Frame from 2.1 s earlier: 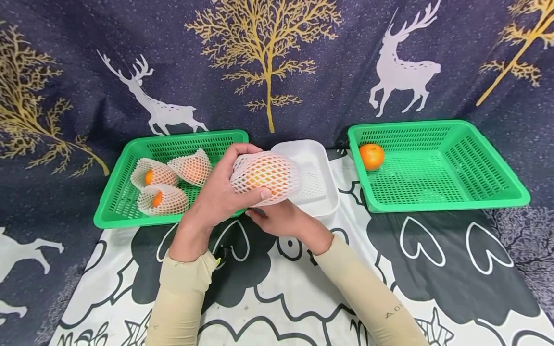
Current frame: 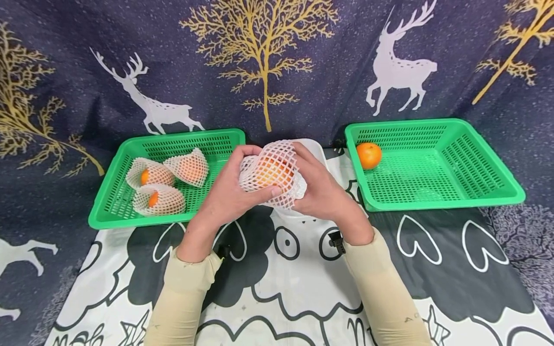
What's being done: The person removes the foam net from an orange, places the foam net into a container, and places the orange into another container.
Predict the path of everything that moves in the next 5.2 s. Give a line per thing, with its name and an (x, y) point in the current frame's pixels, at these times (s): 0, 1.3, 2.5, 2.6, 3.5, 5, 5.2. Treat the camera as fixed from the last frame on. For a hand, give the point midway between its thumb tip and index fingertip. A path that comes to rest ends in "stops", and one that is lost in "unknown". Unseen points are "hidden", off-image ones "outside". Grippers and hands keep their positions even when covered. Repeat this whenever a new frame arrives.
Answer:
orange: (274, 173) (283, 173) (304, 170) (309, 168) (334, 152) (362, 132) (370, 125)
white foam net: (271, 173) (276, 175) (277, 171) (278, 170) (287, 178) (303, 193) (305, 193)
left hand: (268, 171) (267, 173) (260, 170) (259, 169) (269, 173) (289, 183) (290, 183)
right hand: (272, 181) (279, 184) (304, 172) (306, 170) (329, 156) (357, 130) (366, 121)

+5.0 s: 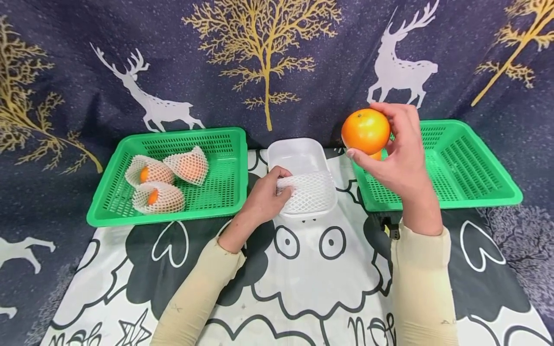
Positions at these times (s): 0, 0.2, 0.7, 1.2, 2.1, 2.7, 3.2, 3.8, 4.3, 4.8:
orange: (365, 132) (375, 124) (387, 114) (392, 121) (396, 141) (393, 150) (393, 155) (392, 154) (398, 158) (398, 158)
left hand: (290, 182) (291, 182) (292, 181) (291, 184) (296, 195) (295, 192) (292, 188) (288, 185) (281, 182) (269, 175)
right hand: (360, 129) (369, 120) (384, 110) (393, 117) (397, 136) (394, 145) (394, 149) (392, 149) (391, 144) (392, 128)

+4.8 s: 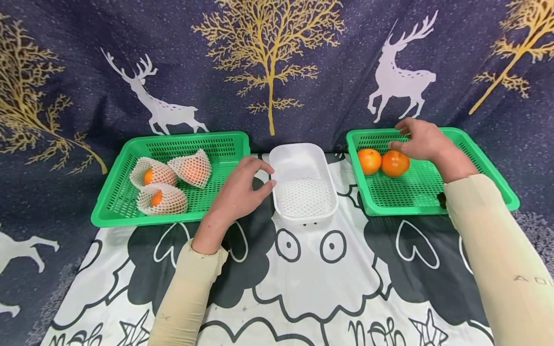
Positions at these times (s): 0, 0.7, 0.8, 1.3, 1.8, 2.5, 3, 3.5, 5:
left hand: (272, 178) (259, 173) (257, 172) (255, 172) (251, 169) (238, 166) (224, 164) (212, 156) (200, 161)
right hand: (392, 135) (352, 143) (344, 148) (299, 173) (259, 191) (239, 213) stops

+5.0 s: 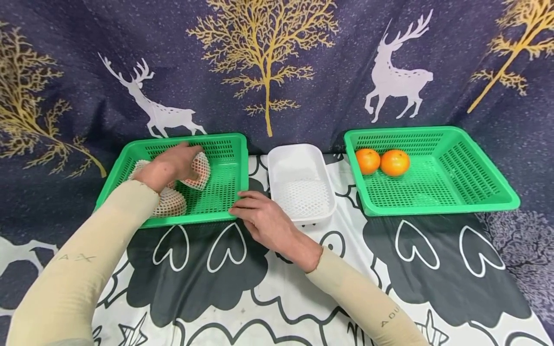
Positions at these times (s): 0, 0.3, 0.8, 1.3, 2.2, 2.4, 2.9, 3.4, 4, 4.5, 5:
orange: (196, 170) (197, 169) (199, 171) (199, 170) (205, 165) (207, 165) (216, 162) (223, 162) (229, 165) (230, 172) (236, 176)
white foam net: (197, 171) (198, 170) (199, 172) (199, 173) (206, 167) (208, 167) (217, 163) (223, 161) (228, 162) (234, 168) (242, 175)
left hand: (198, 163) (198, 164) (200, 167) (201, 168) (209, 164) (212, 163) (221, 161) (227, 158) (232, 159) (238, 163) (247, 171)

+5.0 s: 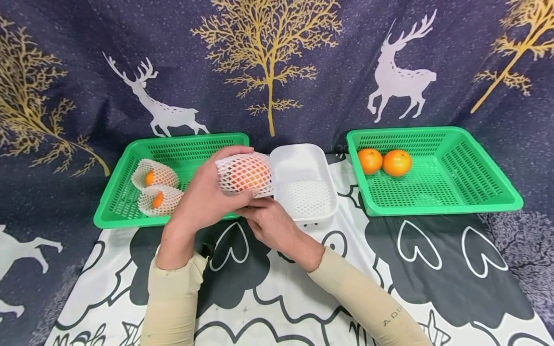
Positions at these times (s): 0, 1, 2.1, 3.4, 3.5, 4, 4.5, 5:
orange: (248, 176) (261, 181) (271, 181) (284, 185) (285, 185) (292, 182) (307, 175) (322, 162)
white foam net: (246, 175) (256, 180) (266, 180) (273, 182) (273, 182) (278, 180) (284, 173) (282, 171)
left hand: (251, 171) (260, 177) (271, 180) (278, 181) (277, 180) (273, 181) (265, 177) (264, 174)
right hand: (237, 213) (262, 193) (289, 188) (281, 189) (282, 190) (286, 188) (304, 176) (316, 165)

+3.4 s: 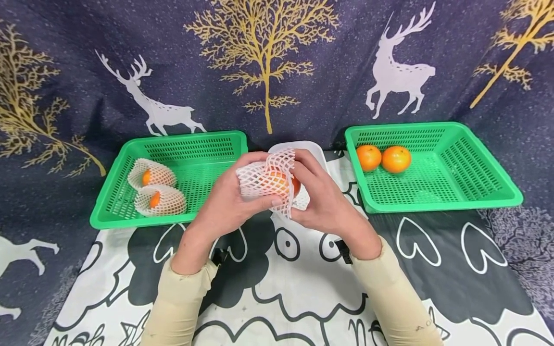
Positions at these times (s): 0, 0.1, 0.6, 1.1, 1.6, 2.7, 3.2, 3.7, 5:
orange: (280, 184) (282, 183) (288, 180) (303, 173) (318, 160) (341, 150) (344, 148) (347, 147) (365, 147)
white foam net: (269, 181) (270, 180) (274, 178) (281, 172) (279, 169) (297, 176) (303, 189) (308, 197) (308, 197)
left hand: (275, 179) (273, 179) (269, 180) (261, 176) (260, 172) (279, 182) (286, 184) (290, 196) (298, 204)
right hand: (277, 188) (278, 188) (283, 187) (300, 174) (313, 163) (337, 151) (342, 150) (345, 148) (358, 146)

